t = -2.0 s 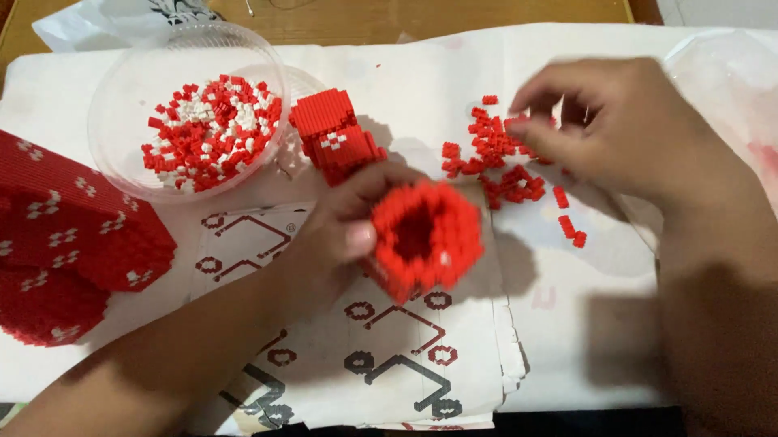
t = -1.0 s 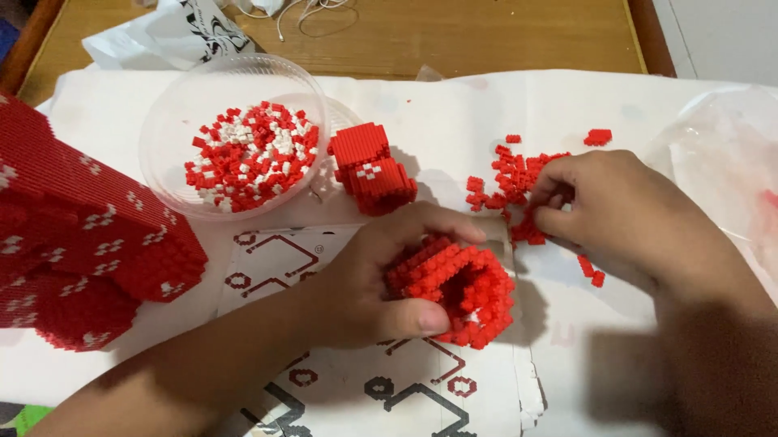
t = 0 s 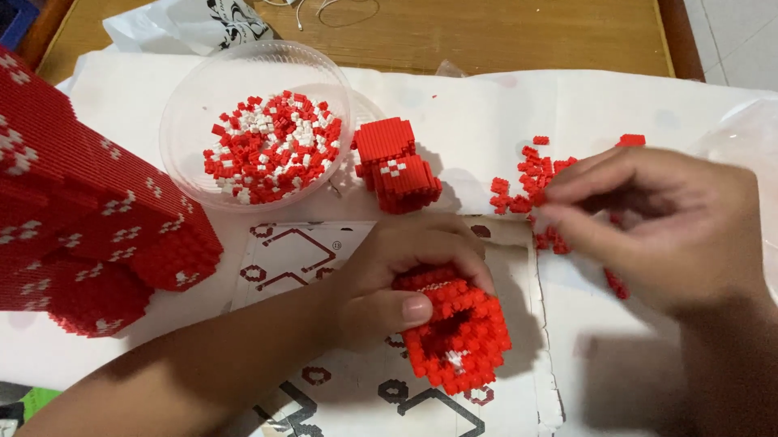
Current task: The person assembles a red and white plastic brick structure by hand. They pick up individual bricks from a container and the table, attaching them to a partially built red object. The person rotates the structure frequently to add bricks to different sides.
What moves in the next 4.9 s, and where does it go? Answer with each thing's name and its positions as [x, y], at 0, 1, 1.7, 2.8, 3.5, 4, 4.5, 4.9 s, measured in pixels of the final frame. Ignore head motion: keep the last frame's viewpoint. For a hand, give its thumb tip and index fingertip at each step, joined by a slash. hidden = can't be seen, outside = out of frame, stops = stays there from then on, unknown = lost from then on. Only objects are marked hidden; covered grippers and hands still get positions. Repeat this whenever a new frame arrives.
hollow red brick structure with white accents: [453, 328] [443, 265] [460, 311] [461, 323] [459, 325] [460, 328] stops
small red brick: [539, 209] [502, 228] [493, 282] [475, 298] [474, 301] [476, 301] stops
left hand: [432, 303]/[485, 294] [419, 222]/[473, 249] [449, 277]/[483, 275] [454, 286]/[476, 293] [459, 288]/[475, 294] [463, 288]/[484, 297] [464, 293]/[483, 298] [464, 297]/[486, 295]
right hand: [539, 210]/[555, 194] [504, 235]/[518, 216] [504, 292]/[504, 290] [488, 308]/[502, 308] [491, 312]/[506, 318] [500, 297]/[528, 338] [490, 314]/[514, 324] [491, 308]/[505, 318]

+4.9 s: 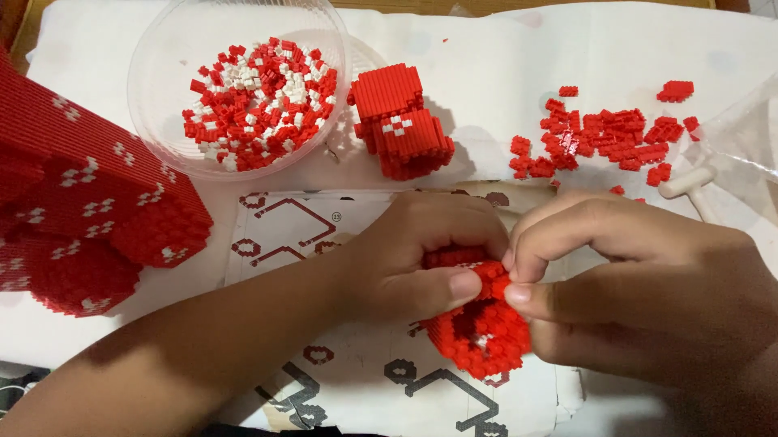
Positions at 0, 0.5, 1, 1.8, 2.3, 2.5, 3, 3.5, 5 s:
hollow red brick structure with white accents: [477, 316] [475, 315] [474, 318] [477, 320] [474, 318] [479, 317] [484, 319] [451, 292] [446, 330]
small red brick: [496, 286] [497, 285] [499, 287] [501, 289] [496, 289] [504, 285] [504, 291] [450, 242] [458, 293]
left hand: [481, 278]/[505, 272] [478, 274]/[505, 274] [475, 279]/[502, 275] [486, 280]/[508, 278] [483, 277]/[504, 275] [485, 276]/[507, 277] [491, 281]/[505, 275] [434, 242]/[487, 245] [418, 309]/[471, 278]
right hand: [511, 288]/[528, 300] [517, 294]/[526, 314] [519, 292]/[533, 319] [525, 308]/[527, 318] [526, 293]/[512, 313] [532, 319]/[526, 312] [528, 313]/[538, 327] [508, 246]/[512, 265] [496, 304]/[490, 317]

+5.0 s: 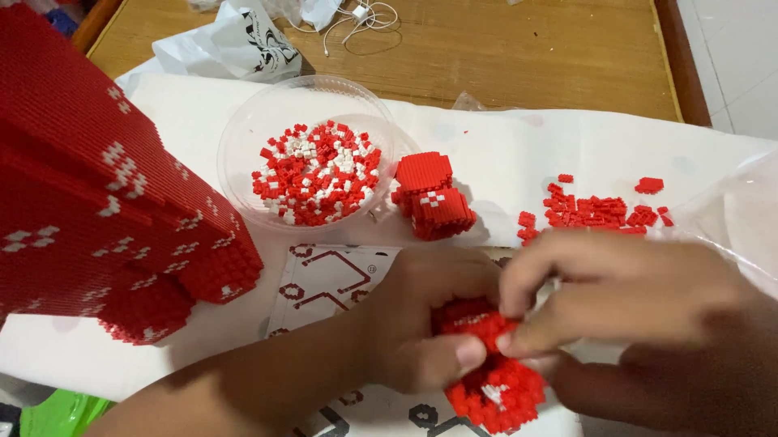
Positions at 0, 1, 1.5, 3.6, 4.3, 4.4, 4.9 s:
hollow red brick structure with white accents: [489, 367] [466, 362] [467, 346] [503, 357] [523, 314] [531, 320] [540, 317]
left hand: [482, 344]/[505, 327] [452, 361]/[509, 310] [452, 337]/[507, 292] [492, 344]/[524, 318] [513, 330]/[526, 252] [525, 352]/[540, 257] [524, 337]/[530, 275]
right hand: [524, 349]/[520, 359] [475, 354]/[419, 267] [481, 320]/[417, 259] outside/[774, 138] [487, 366]/[524, 271] [499, 368]/[536, 276] [526, 356]/[548, 269]

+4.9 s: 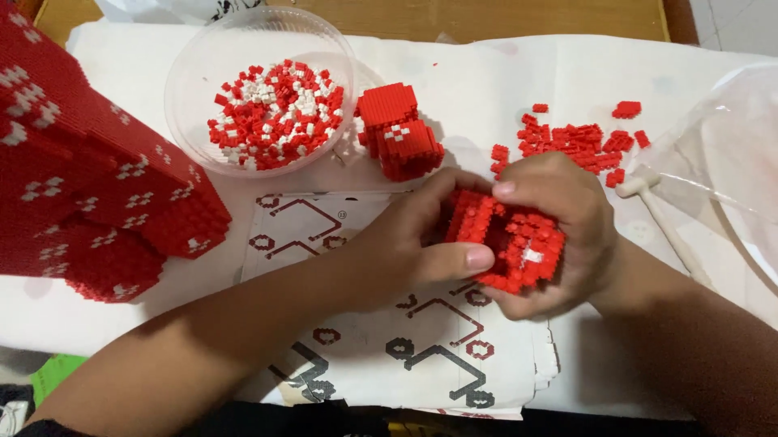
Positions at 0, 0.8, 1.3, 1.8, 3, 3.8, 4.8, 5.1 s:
hollow red brick structure with white accents: [504, 242] [496, 240] [494, 239] [497, 227] [491, 241] [513, 237] [523, 235] [526, 229]
left hand: [485, 258]/[496, 203] [480, 244]/[484, 225] [478, 245]/[485, 222] [486, 251]/[487, 209] [499, 312]/[468, 161] [514, 313]/[490, 164] [517, 331]/[502, 168] [521, 309]/[504, 160]
right hand: [494, 282]/[510, 192] [562, 41]/[575, 61] [568, 48]/[571, 73] [533, 166]/[489, 147] [524, 310]/[498, 148] [553, 326]/[508, 157] [543, 327]/[554, 171] [534, 304]/[546, 163]

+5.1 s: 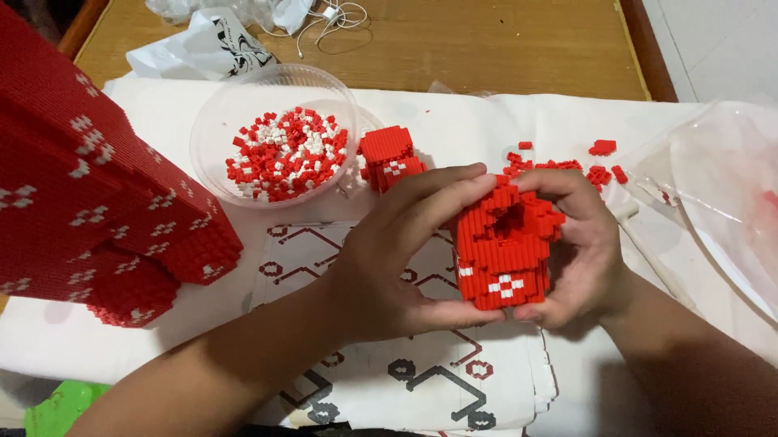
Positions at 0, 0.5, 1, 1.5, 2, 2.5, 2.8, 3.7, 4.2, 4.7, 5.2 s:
hollow red brick structure with white accents: [506, 245] [483, 230] [489, 236] [489, 242] [481, 240] [482, 251] [495, 260] [479, 248] [494, 241] [502, 237] [482, 231]
left hand: [504, 317]/[479, 183] [498, 302]/[453, 173] [501, 286]/[474, 198] [497, 290]/[476, 207] [458, 259]/[473, 169] [464, 265]/[480, 220] [480, 288]/[501, 218] [461, 228]/[483, 226] [474, 247]/[480, 206] [476, 253]/[475, 204] [468, 253]/[478, 215]
right hand: [519, 316]/[524, 189] [526, 296]/[499, 185] [518, 261]/[488, 203] [517, 263]/[494, 214] [577, 180]/[565, 211] [588, 232]/[603, 230] [587, 234]/[589, 235] [584, 201]/[586, 211] [468, 290]/[490, 187] [494, 279]/[512, 184] [476, 289]/[487, 182]

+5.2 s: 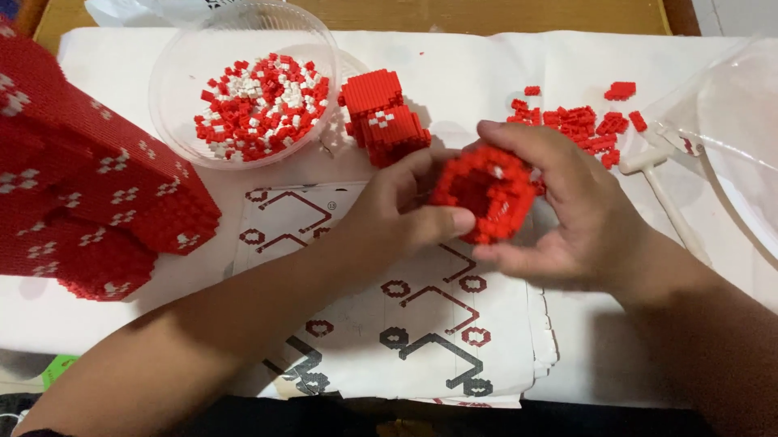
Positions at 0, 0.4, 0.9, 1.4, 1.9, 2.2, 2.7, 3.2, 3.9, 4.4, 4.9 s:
hollow red brick structure with white accents: [485, 193] [472, 194] [462, 187] [473, 212] [442, 215] [462, 198] [481, 166] [479, 179] [503, 214] [497, 201] [484, 203]
left hand: [468, 218]/[481, 176] [471, 223]/[474, 184] [452, 212]/[463, 166] [460, 227]/[480, 203] [434, 217]/[454, 186] [449, 198]/[462, 191] [470, 168]/[473, 172] [465, 197]/[468, 185] [474, 247]/[477, 172] [460, 223]/[474, 176] [466, 245]/[454, 169]
right hand: [477, 257]/[490, 137] [481, 260]/[479, 139] [570, 182]/[563, 173] [551, 190]/[540, 189] [521, 212]/[468, 148] [504, 208]/[482, 182] [544, 184]/[517, 165] [505, 206]/[503, 197] [496, 253]/[487, 165] [491, 247]/[486, 143] [478, 246]/[484, 134]

